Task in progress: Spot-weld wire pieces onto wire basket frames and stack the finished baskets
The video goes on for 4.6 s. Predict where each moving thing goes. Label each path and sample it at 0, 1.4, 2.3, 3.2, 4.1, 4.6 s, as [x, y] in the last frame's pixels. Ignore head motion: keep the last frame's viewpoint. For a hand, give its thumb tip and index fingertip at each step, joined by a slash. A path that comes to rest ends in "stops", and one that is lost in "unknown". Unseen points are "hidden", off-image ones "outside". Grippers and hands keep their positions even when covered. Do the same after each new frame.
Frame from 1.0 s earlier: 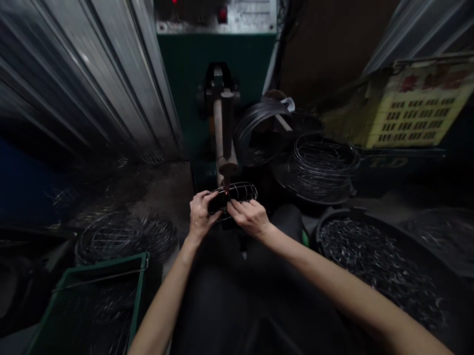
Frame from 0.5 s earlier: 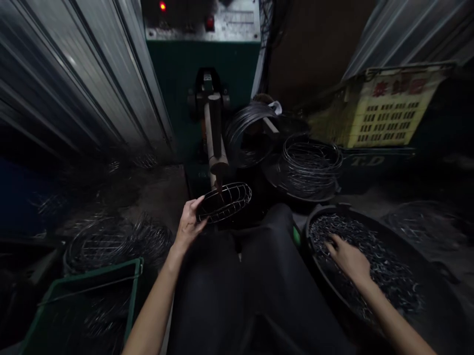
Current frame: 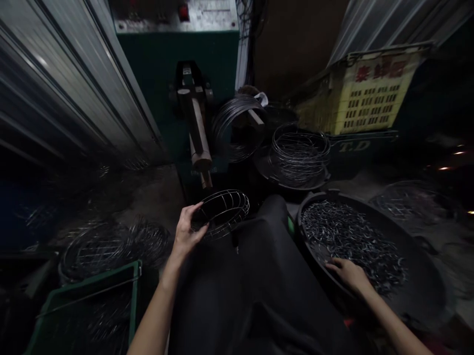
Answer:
round wire basket frame: [221, 213] [219, 216] [215, 204] [210, 199] [220, 213] [223, 209]
short wire piece: hidden hidden hidden hidden [278, 239] [260, 219]
left hand: [205, 222]/[201, 204] [206, 223]/[204, 204] [201, 212]/[198, 194] [195, 215]/[176, 197] [208, 219]/[197, 201] [212, 217]/[208, 201]
right hand: [326, 263]/[326, 267] [225, 216]/[217, 215] [220, 205]/[211, 206] [309, 231]/[308, 227] [291, 234]/[292, 233] [262, 227]/[259, 220]

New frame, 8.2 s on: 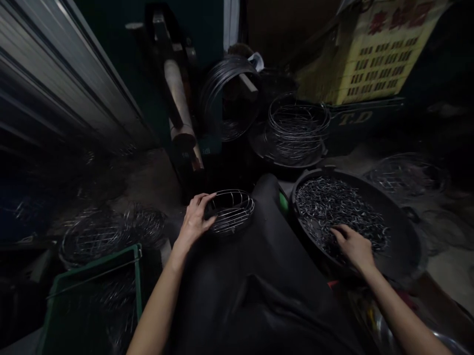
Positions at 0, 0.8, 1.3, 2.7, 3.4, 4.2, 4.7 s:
round wire basket frame: [228, 211] [222, 206] [211, 199] [206, 182] [187, 264] [170, 278] [185, 185]
left hand: [215, 214]/[215, 194] [209, 211]/[211, 192] [199, 206]/[196, 188] [193, 190]/[186, 172] [149, 289]/[155, 284] [155, 247]/[162, 244] [146, 165]/[163, 178]
right hand: [330, 228]/[329, 229] [228, 209]/[223, 205] [216, 199]/[205, 200] [232, 193]/[223, 187] [208, 210]/[206, 209] [203, 211]/[204, 211] [221, 176]/[223, 177]

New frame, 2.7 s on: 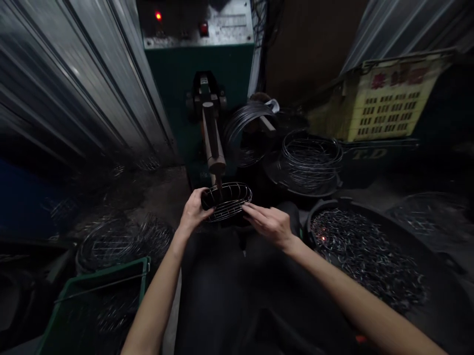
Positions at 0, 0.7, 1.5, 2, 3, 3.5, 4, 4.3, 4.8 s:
round wire basket frame: [226, 201] [204, 279] [188, 291] [212, 201] [206, 230] [205, 226] [206, 227] [202, 229] [202, 222]
left hand: [213, 207]/[209, 190] [167, 299]/[175, 293] [178, 256]/[182, 255] [186, 182]/[198, 193] [186, 196]/[201, 189] [189, 194]/[203, 187] [189, 194]/[202, 185] [186, 195]/[200, 186] [180, 195]/[193, 186]
right hand: [250, 214]/[242, 207] [224, 228]/[221, 227] [220, 228]/[220, 229] [242, 196]/[243, 197] [235, 183]/[230, 179] [226, 181]/[227, 182] [225, 180]/[226, 180] [236, 183]/[232, 179] [224, 181]/[224, 181]

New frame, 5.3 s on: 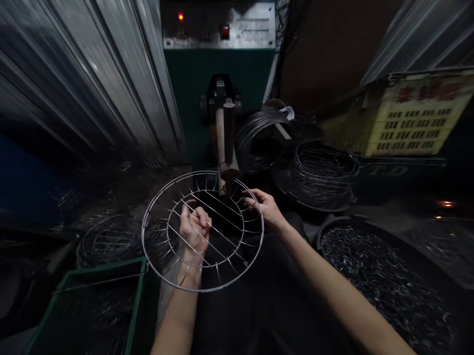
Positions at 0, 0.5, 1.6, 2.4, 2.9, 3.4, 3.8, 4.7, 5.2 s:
round wire basket frame: [204, 231] [202, 223] [200, 222] [199, 218] [201, 220] [200, 216] [199, 219] [196, 212] [203, 221]
left hand: [187, 205]/[196, 203] [181, 201]/[190, 200] [186, 204]/[189, 214] [180, 208]/[185, 213] [185, 213]/[191, 218] [184, 213]/[189, 217] [181, 217]/[187, 219] [181, 213]/[188, 214] [191, 214]/[200, 209]
right hand: [245, 201]/[243, 195] [234, 189]/[234, 189] [245, 200]/[243, 195] [237, 191]/[235, 190] [243, 199]/[241, 195] [236, 189]/[236, 190] [235, 190]/[235, 191] [234, 191]/[238, 189] [245, 198]/[245, 195]

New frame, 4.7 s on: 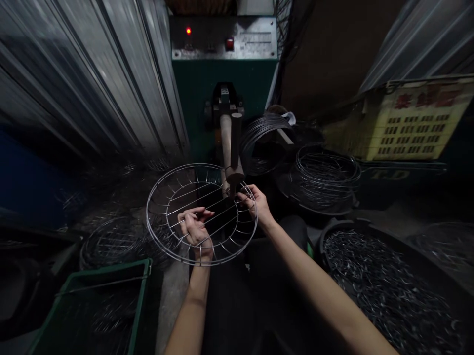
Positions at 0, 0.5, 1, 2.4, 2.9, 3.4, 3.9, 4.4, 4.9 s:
round wire basket frame: [202, 214] [208, 222] [213, 229] [210, 226] [209, 222] [212, 225] [218, 229] [213, 237] [205, 224]
left hand: [188, 214]/[194, 216] [197, 216]/[206, 211] [207, 217]/[217, 206] [205, 219]/[209, 206] [203, 215]/[204, 203] [207, 218]/[208, 205] [211, 220]/[213, 207] [210, 228]/[208, 213] [200, 219]/[200, 206]
right hand: [239, 193]/[242, 192] [249, 200]/[249, 198] [241, 192]/[245, 191] [256, 201]/[255, 201] [246, 194]/[245, 193] [250, 194]/[248, 192] [254, 197]/[251, 195] [254, 202]/[253, 198] [240, 194]/[241, 194]

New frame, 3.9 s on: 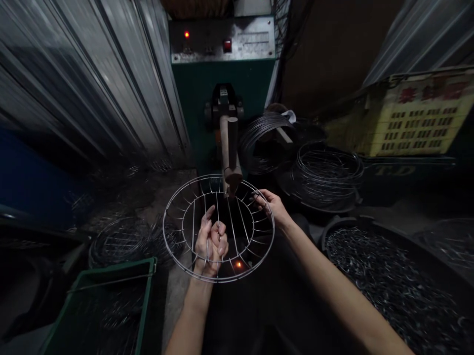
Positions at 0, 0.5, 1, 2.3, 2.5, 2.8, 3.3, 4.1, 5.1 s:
round wire basket frame: [218, 228] [214, 236] [206, 223] [206, 220] [206, 221] [206, 224] [204, 217] [203, 217] [202, 214]
left hand: [212, 219]/[214, 207] [211, 227]/[209, 212] [201, 218]/[201, 206] [204, 210]/[211, 203] [201, 208]/[211, 206] [201, 205]/[207, 210] [199, 203]/[204, 208] stops
right hand: [254, 197]/[252, 194] [254, 201]/[253, 197] [240, 194]/[241, 194] [239, 192]/[241, 192] [240, 191]/[241, 191] [251, 202]/[251, 200] [241, 193]/[243, 190] [242, 199]/[243, 198] [241, 196]/[241, 196]

